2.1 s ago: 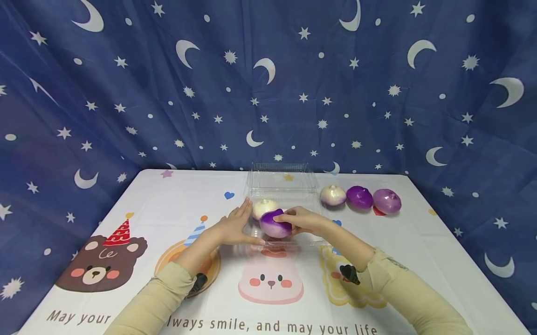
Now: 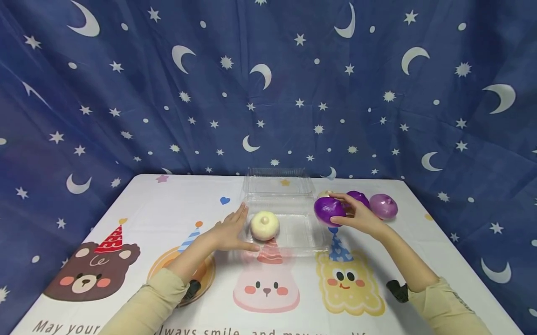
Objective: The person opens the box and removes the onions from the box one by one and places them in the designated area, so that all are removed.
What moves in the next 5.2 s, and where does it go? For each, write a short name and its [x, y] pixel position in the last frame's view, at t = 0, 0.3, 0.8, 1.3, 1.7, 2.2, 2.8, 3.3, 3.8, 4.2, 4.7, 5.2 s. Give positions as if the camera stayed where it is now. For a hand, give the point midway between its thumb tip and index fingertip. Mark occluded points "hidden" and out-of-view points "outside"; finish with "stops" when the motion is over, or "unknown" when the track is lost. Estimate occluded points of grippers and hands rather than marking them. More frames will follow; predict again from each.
dark purple onion: [330, 211] [335, 212] [339, 214] [339, 220] [337, 222] stops
right hand: [330, 206] [334, 207] [339, 211] [338, 217] [335, 221] [336, 221] [336, 218] [336, 211] [330, 207] [321, 208] [304, 209] [291, 212]

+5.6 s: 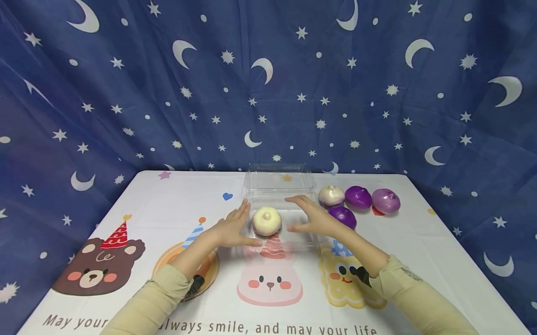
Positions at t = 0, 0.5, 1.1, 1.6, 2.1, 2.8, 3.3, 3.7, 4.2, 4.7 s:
cream white onion: [267, 221] [267, 221] [267, 221] [266, 221] [265, 222] [266, 222] [268, 218] [269, 216] [274, 216] [294, 213]
right hand: [285, 214] [278, 215] [269, 217] [264, 219] [262, 221] [263, 220] [266, 217] [266, 214] [272, 214] [292, 212]

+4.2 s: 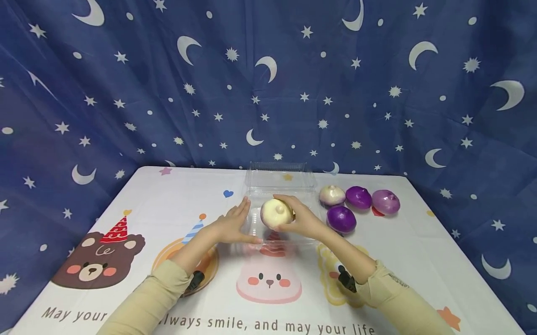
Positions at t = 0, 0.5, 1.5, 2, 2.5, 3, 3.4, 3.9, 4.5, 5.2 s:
cream white onion: [276, 214] [296, 212] [337, 213] [352, 213] [373, 214] [375, 213] [373, 216] [372, 218] [369, 220] [367, 219]
right hand: [274, 212] [294, 210] [336, 213] [351, 212] [372, 214] [374, 212] [372, 214] [371, 215] [366, 218] [365, 218]

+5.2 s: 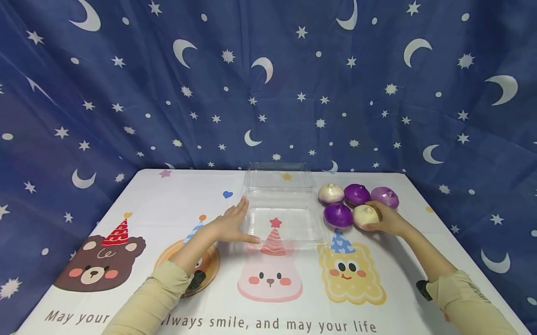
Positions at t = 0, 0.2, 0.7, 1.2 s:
right hand: [364, 215] [363, 215] [363, 214] [362, 205]

